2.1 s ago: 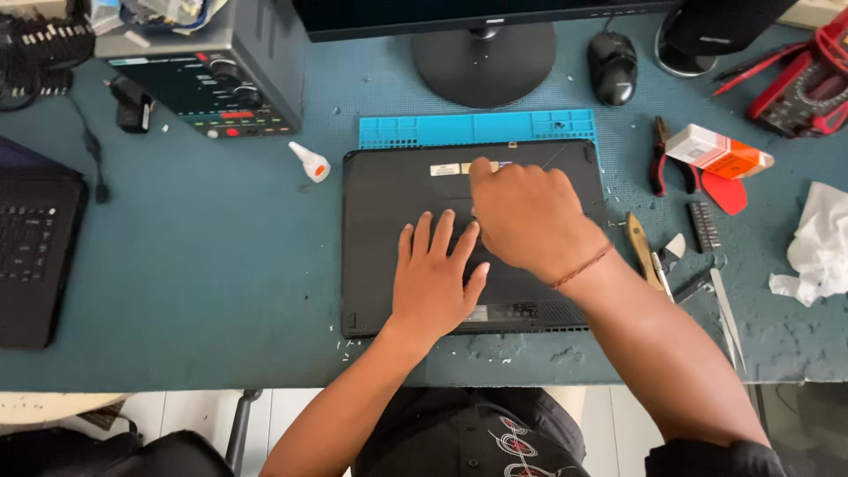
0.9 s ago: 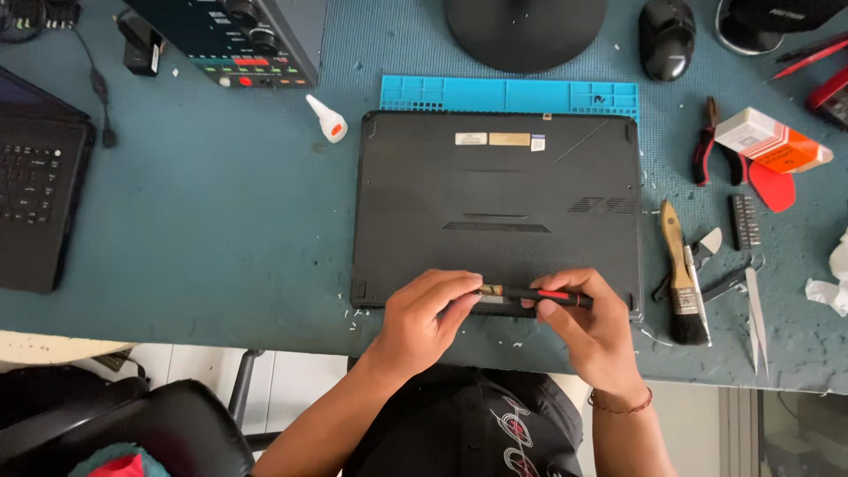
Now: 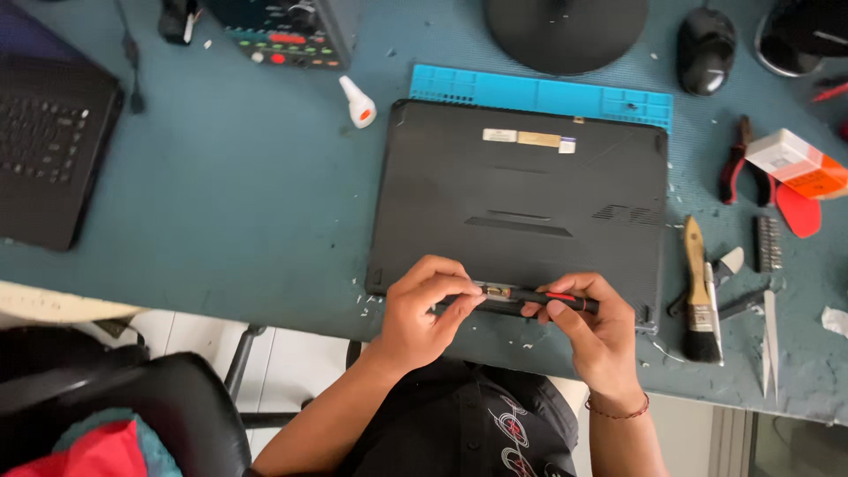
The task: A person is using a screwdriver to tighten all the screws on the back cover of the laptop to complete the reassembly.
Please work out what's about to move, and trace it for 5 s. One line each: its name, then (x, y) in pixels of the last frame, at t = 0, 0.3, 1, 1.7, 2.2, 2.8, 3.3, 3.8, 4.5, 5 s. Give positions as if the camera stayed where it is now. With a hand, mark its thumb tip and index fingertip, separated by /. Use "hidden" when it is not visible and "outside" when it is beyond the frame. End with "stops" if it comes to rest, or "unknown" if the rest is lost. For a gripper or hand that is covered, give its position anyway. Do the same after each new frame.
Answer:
black and red screwdriver: (537, 297) (515, 290) (523, 267) (579, 303) (562, 318) (563, 325) (564, 323) (557, 300) (406, 260) (375, 269)
left hand: (473, 289)/(478, 293) (426, 280)/(422, 252) (450, 264)/(444, 253) (514, 298)/(507, 284) (496, 311)/(489, 304) (499, 322)/(490, 313) (500, 322)/(493, 314) (493, 314)/(489, 308) (382, 308)/(365, 270) (388, 299)/(368, 261)
right hand: (553, 302)/(551, 294) (529, 293)/(529, 284) (549, 270)/(551, 259) (607, 299)/(595, 300) (579, 327)/(584, 321) (574, 334)/(585, 321) (575, 331)/(590, 323) (565, 302)/(597, 289) (415, 266)/(406, 219) (383, 273)/(354, 234)

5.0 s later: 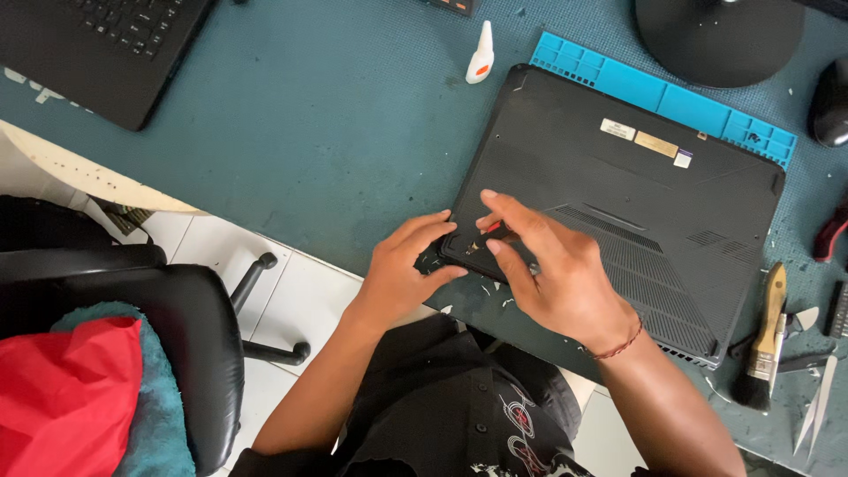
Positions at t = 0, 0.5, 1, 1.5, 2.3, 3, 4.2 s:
black and red screwdriver: (493, 233) (477, 241) (469, 256) (455, 252) hidden hidden hidden
left hand: (464, 266)/(455, 223) (462, 268)/(455, 226) (461, 263)/(452, 237) (455, 264)/(452, 238) (466, 265)/(462, 251) stops
right hand: (494, 240)/(487, 191) (481, 250)/(462, 217) (465, 254)/(470, 255) (449, 262)/(469, 248) (482, 259)/(484, 260) (481, 262)/(478, 249) (488, 280)/(484, 261)

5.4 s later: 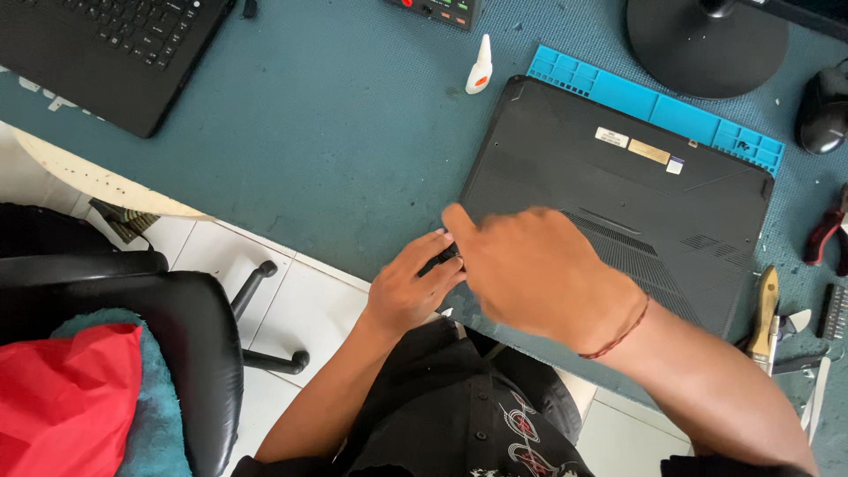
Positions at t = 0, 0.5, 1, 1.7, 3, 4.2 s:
left hand: (467, 266)/(462, 255) (468, 261)/(460, 255) (467, 260)/(459, 255) (471, 262)/(460, 258) (467, 266)/(460, 260) (454, 248)/(456, 244)

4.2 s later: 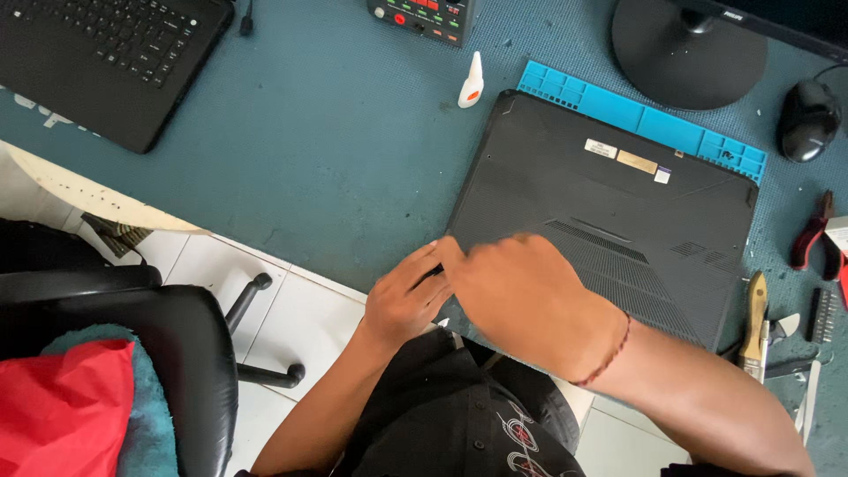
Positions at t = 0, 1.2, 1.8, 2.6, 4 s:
black and red screwdriver: hidden hidden hidden (688, 358) (681, 402)
left hand: (450, 261)/(453, 257) (463, 276)/(457, 272) (475, 294)/(461, 269) (632, 339)/(633, 309) (655, 377)/(649, 379)
right hand: (488, 286)/(476, 280) (485, 266)/(481, 274) (488, 283)/(498, 280) (714, 363)/(690, 358) (673, 405)/(673, 403)

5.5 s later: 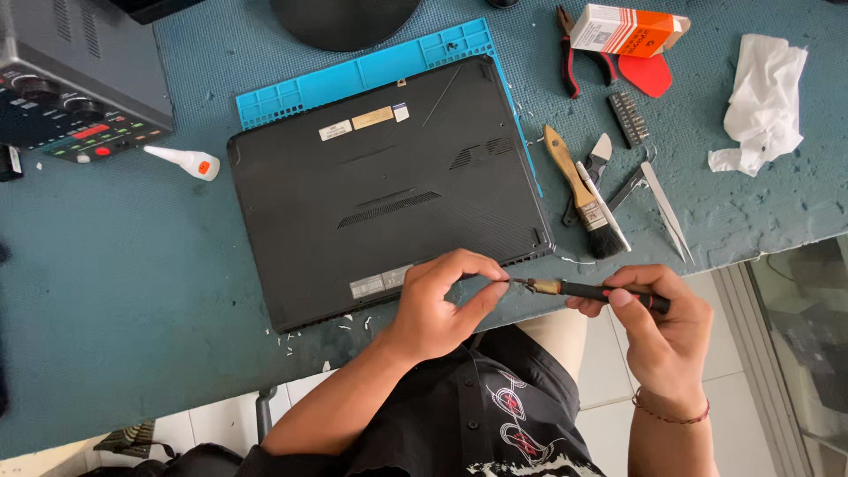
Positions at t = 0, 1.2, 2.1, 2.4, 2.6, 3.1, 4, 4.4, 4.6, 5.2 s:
black and red screwdriver: (588, 291) (583, 297) (592, 249) (601, 235) (593, 232) (574, 235) (557, 241) (558, 231) (557, 240) hidden
left hand: (502, 283)/(497, 278) (499, 287)/(496, 278) (515, 277)/(511, 252) (530, 265)/(529, 237) (515, 255)/(523, 248) (512, 256)/(525, 245) (561, 338)/(544, 325) (510, 259)/(516, 269) (512, 254)/(519, 263) (517, 252)/(524, 252)
right hand: (613, 289)/(610, 289) (604, 307)/(602, 295) (618, 240)/(621, 242) (619, 219)/(624, 224) (609, 215)/(616, 221) (583, 224)/(590, 223) (568, 232)/(579, 235) (543, 229)/(585, 226) (536, 256)/(586, 232) (547, 241)/(598, 240)

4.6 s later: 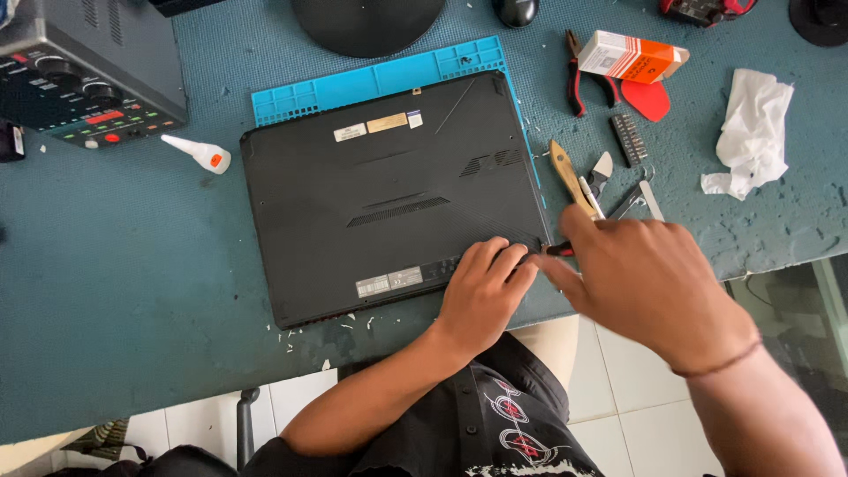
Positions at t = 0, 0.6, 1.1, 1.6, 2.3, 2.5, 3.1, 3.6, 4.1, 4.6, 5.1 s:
right hand: (541, 264)/(589, 243) (552, 250)/(600, 251) (554, 258)/(606, 244) (556, 254)/(597, 243) (566, 267)/(592, 254) (556, 252)/(598, 246) (557, 258)/(592, 250) (553, 249)/(595, 254) (567, 259)/(584, 252) (556, 258)/(585, 253) (557, 260)/(593, 252)

